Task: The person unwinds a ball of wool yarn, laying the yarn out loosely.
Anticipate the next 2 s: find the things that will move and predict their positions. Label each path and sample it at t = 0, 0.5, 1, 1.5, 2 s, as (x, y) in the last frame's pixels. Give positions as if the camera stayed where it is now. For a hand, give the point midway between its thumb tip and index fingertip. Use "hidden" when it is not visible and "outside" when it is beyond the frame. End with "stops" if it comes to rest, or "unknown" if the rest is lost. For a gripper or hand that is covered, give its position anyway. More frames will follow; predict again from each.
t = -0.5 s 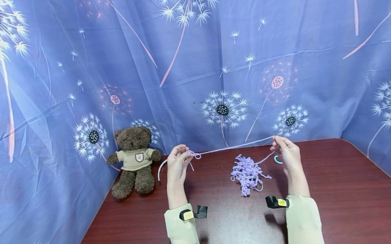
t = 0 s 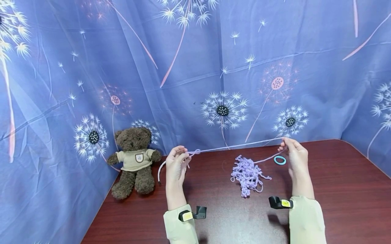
left hand: (188, 150) (189, 150) (199, 150) (204, 149) (202, 150)
right hand: (285, 138) (279, 139) (244, 141) (214, 160) (215, 164)

